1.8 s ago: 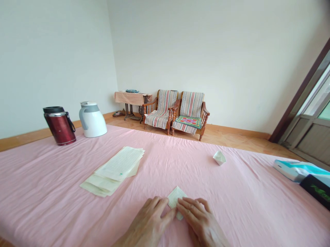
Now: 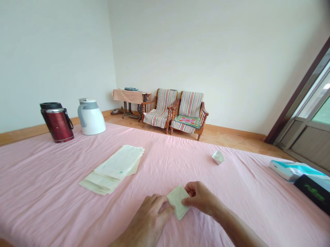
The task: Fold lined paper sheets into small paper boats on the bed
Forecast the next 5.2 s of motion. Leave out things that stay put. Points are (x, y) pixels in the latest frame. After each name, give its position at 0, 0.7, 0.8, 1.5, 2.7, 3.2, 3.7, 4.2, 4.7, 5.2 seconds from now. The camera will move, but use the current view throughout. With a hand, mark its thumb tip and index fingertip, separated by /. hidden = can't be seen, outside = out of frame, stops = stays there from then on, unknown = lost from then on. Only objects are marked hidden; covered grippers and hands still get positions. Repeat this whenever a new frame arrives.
left hand: (166, 217)/(179, 212) (171, 209)/(171, 219) (173, 210)/(172, 221) (172, 206)/(173, 211) (171, 202)/(173, 214) (167, 203)/(172, 207) (171, 203)/(172, 204) (171, 208)/(173, 207) (172, 205)/(176, 207) (178, 199)/(179, 204)
right hand: (188, 201)/(186, 199) (188, 210)/(184, 219) (188, 210)/(185, 219) (186, 202)/(190, 214) (189, 208)/(179, 197) (178, 228)/(176, 202) (189, 229)/(184, 208) (197, 221)/(194, 207) (193, 203)/(190, 209) (191, 200)/(188, 208)

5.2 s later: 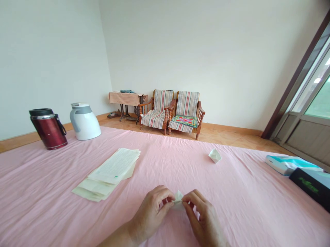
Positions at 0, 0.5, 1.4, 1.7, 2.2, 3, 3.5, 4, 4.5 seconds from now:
folded lined paper: (178, 198) (173, 189) (175, 192) (175, 193) (175, 194) (171, 197) (178, 199) (180, 201) (182, 203)
left hand: (174, 202)/(175, 207) (166, 192)/(169, 199) (168, 199)/(172, 204) (166, 201)/(170, 205) (167, 201)/(171, 206) (174, 200)/(176, 188) (176, 197)/(176, 198) (179, 202)/(167, 210) (179, 203)/(173, 215)
right hand: (186, 202)/(184, 211) (181, 194)/(178, 203) (181, 199)/(178, 206) (180, 200)/(178, 207) (180, 200)/(178, 208) (182, 198)/(179, 202) (175, 202)/(180, 211) (176, 206)/(178, 215) (185, 209)/(187, 219)

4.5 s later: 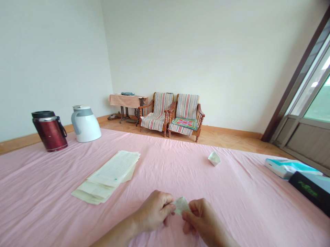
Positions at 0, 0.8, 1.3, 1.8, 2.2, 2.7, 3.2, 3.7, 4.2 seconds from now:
left hand: (178, 206)/(172, 218) (179, 196)/(169, 210) (175, 195)/(172, 201) (184, 198)/(173, 199) (187, 202)/(182, 203) (184, 205)/(184, 204) (179, 208)/(183, 202) (185, 206)/(181, 209) (183, 218)/(176, 213)
right hand: (184, 212)/(186, 222) (190, 210)/(195, 222) (187, 199)/(184, 197) (193, 190)/(185, 203) (185, 198)/(183, 206) (189, 192)/(187, 203) (192, 191)/(188, 201) (190, 198)/(187, 202) (190, 213)/(187, 209)

